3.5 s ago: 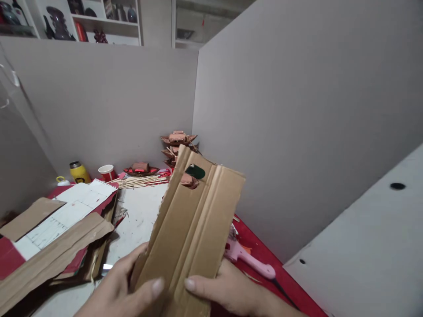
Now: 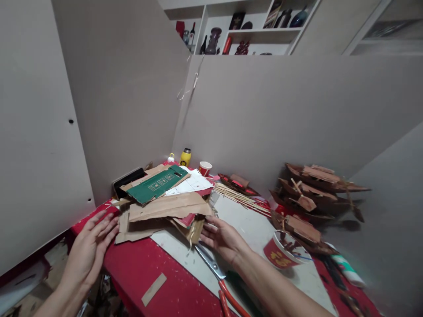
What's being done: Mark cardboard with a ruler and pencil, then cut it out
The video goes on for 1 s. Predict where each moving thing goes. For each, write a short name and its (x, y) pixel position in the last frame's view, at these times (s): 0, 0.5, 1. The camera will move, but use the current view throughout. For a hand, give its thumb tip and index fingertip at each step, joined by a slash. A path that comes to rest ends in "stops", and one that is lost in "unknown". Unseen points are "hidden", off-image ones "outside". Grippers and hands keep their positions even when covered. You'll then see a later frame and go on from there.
left hand: (107, 223)/(107, 212) (134, 209)/(138, 203) (137, 196)/(141, 195)
right hand: (204, 220)/(204, 217) (194, 204)/(191, 200) (197, 208)/(194, 202)

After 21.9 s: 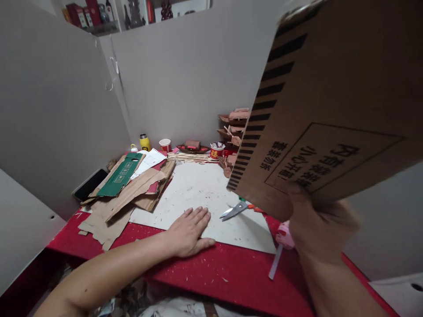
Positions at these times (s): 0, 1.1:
left hand: (216, 246)/(211, 216) (158, 226)/(159, 217)

